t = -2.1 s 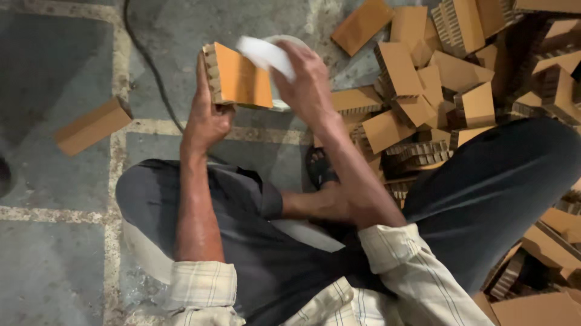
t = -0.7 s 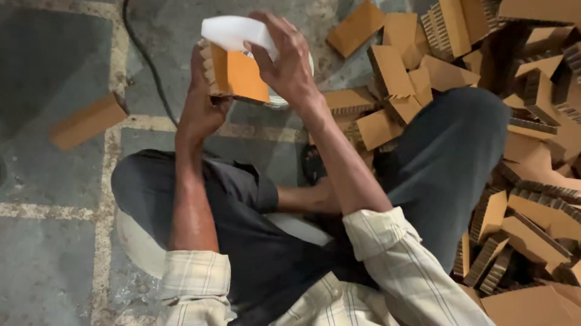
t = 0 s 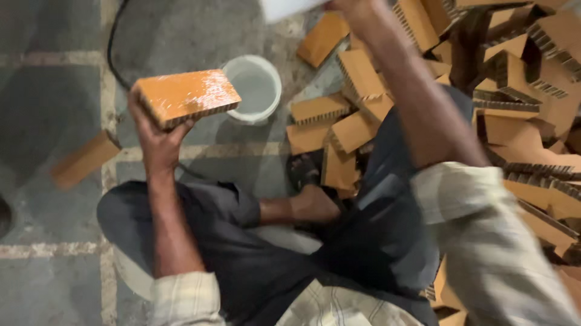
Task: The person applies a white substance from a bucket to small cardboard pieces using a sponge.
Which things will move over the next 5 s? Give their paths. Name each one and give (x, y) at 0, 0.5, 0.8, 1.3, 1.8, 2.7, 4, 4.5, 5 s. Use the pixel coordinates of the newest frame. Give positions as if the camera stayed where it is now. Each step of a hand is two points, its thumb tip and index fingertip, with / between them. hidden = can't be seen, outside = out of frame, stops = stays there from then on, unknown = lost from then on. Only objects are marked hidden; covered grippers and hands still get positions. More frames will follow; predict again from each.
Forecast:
white sponge block: (290, 7) outside outside outside outside (307, 18) (271, 55) (289, 69) (288, 59)
honeycomb cardboard piece: (188, 95) (292, 17) (287, 12) outside outside outside hidden hidden hidden
honeycomb cardboard piece: (320, 108) (320, 108) (320, 108) (320, 108) (337, 95) (177, 79) (177, 70) (199, 81) (206, 92)
left hand: (197, 121)/(146, 84) (303, 28)/(253, 11) (296, 8)/(255, 13) (313, 54)/(308, 59) (333, 108)/(318, 86) (195, 104)/(161, 91) (196, 93)/(135, 71) (208, 99)/(152, 61) (216, 116)/(169, 65)
right hand: outside outside outside outside outside outside (273, 59)/(279, 43) (291, 64)/(298, 53) (295, 54)/(295, 51)

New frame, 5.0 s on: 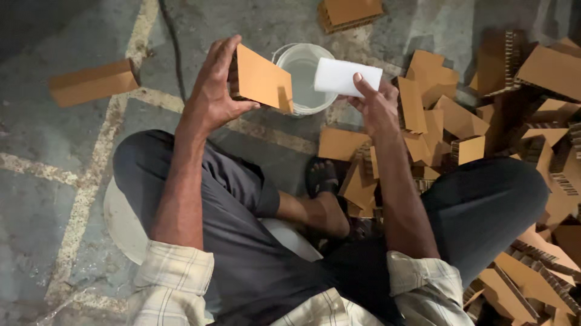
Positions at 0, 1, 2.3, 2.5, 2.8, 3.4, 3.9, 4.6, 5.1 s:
white sponge block: (347, 78) (308, 65) (320, 89) (332, 81) (317, 69) (304, 93) (291, 82) (290, 86) (310, 103)
honeycomb cardboard piece: (261, 79) (268, 75) (273, 78) (274, 78) (273, 78) (267, 71) (272, 58) (266, 61) (269, 71)
left hand: (259, 105)/(240, 37) (265, 100)/(260, 34) (265, 100)/(260, 38) (266, 103)/(254, 38) (270, 106)/(259, 42) (267, 103)/(256, 41) (265, 99)/(260, 39) (266, 99)/(255, 36) (265, 97)/(254, 34)
right hand: (358, 77)/(355, 74) (311, 66)/(317, 55) (321, 89)/(342, 77) (329, 86)/(342, 80) (318, 73)/(330, 65) (305, 101)/(319, 79) (299, 94)/(310, 72) (298, 96)/(303, 79) (310, 109)/(314, 95)

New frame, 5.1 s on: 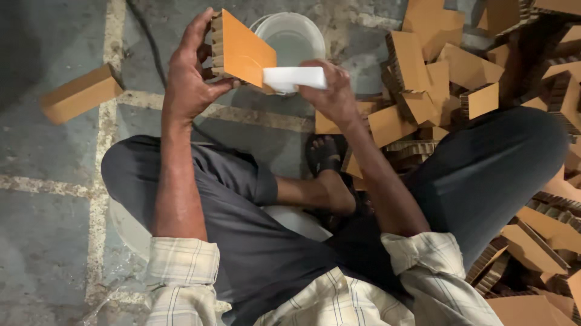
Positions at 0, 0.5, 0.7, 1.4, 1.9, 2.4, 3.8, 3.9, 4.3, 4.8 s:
white sponge block: (294, 78) (296, 58) (296, 73) (292, 75) (259, 7) (297, 56) outside outside outside outside
honeycomb cardboard piece: (243, 51) (244, 50) (242, 49) (240, 49) (247, 60) (241, 48) (255, 46) (298, 20) (341, 7) (341, 25)
left hand: (243, 80)/(214, 13) (243, 79)/(213, 15) (241, 77)/(212, 15) (241, 77)/(209, 11) (241, 76)/(215, 13) (241, 77)/(209, 8) (260, 68)/(206, 10) (299, 54)/outside (352, 11)/outside (360, 64)/(333, 65)
right hand: (295, 85)/(297, 69) (293, 66)/(305, 44) (295, 78)/(301, 61) (292, 81)/(300, 64) (264, 20)/outside (296, 55)/(313, 40) outside outside outside outside

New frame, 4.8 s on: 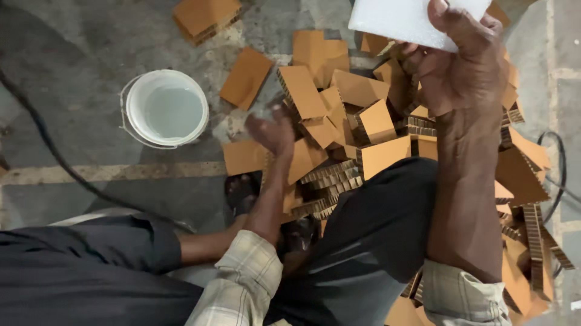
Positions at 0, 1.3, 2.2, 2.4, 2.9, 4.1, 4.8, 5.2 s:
white sponge block: (413, 20) (288, 22) (163, 124) (161, 117) (175, 111) (102, 127) (163, 116) (83, 134)
honeycomb cardboard piece: (301, 92) (200, 130) outside outside (23, 151) (77, 162) (78, 158) (86, 171)
left hand: (275, 108)/(250, 113) (191, 139)/(170, 128) (41, 169)/outside (23, 175)/outside (55, 180)/outside (85, 180)/(28, 136) (81, 184)/(31, 140) (95, 181)/(29, 140)
right hand: (442, 13)/(436, 4) (293, 27)/(307, 3) (169, 133)/(156, 106) (168, 129)/(160, 100) (175, 119)/(185, 97) (106, 134)/(124, 118) (158, 119)/(184, 98) (100, 149)/(95, 128)

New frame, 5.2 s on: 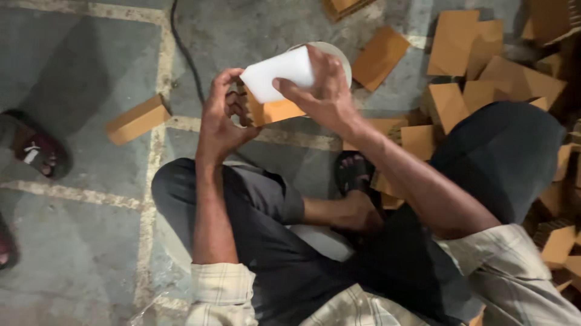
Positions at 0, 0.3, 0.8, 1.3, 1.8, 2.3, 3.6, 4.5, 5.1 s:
white sponge block: (277, 75) (306, 78) (311, 78) (271, 79) (289, 68) (277, 60) (293, 106) (312, 96) (276, 97)
honeycomb cardboard piece: (271, 109) (261, 99) (259, 101) (260, 111) (257, 96) (264, 101) (256, 93) (255, 94) (253, 85)
left hand: (266, 121)/(239, 70) (253, 125)/(234, 74) (255, 126)/(235, 74) (255, 123)/(235, 71) (259, 123)/(234, 68) (261, 121)/(233, 64) (254, 118)/(223, 63) (254, 117)/(219, 63) (252, 112)/(221, 64)
right hand: (283, 93)/(291, 72) (304, 81)/(326, 60) (311, 79)/(337, 61) (276, 89)/(282, 67) (290, 81)/(299, 61) (279, 72)/(291, 49) (299, 112)/(298, 90) (318, 102)/(315, 86) (279, 105)/(278, 80)

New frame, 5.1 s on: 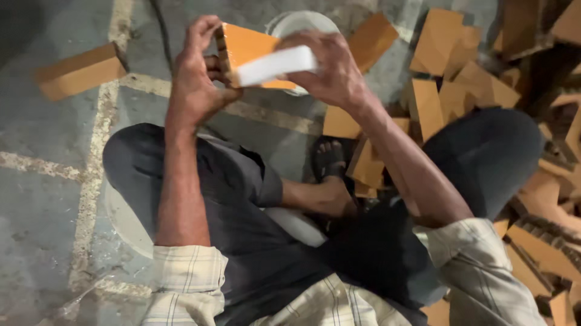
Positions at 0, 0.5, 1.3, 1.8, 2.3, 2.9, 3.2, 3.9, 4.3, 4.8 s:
white sponge block: (276, 66) (307, 67) (308, 58) outside outside outside outside (516, 6) (501, 81) (425, 88)
honeycomb cardboard piece: (251, 50) (259, 58) (263, 60) (265, 54) (415, 36) (433, 2) stops
honeycomb cardboard piece: (427, 107) (427, 107) (427, 107) (427, 107) (427, 107) (427, 107) (427, 107) (416, 131) (441, 137) (370, 129)
left hand: (246, 82)/(214, 21) (245, 87)/(216, 19) (241, 84)/(212, 19) (234, 80)/(205, 12) (393, 56)/(361, 12) (384, 47)/(376, 39) (398, 70)/(396, 72) (417, 84)/(410, 66) (377, 141)/(372, 105) (347, 137)/(341, 124)
right hand: (279, 76)/(280, 47) (311, 74)/(313, 52) (312, 63)/(315, 42) (347, 2)/outside outside outside outside (539, 25)/outside (524, 79)/(516, 79) (444, 91)/(436, 84)

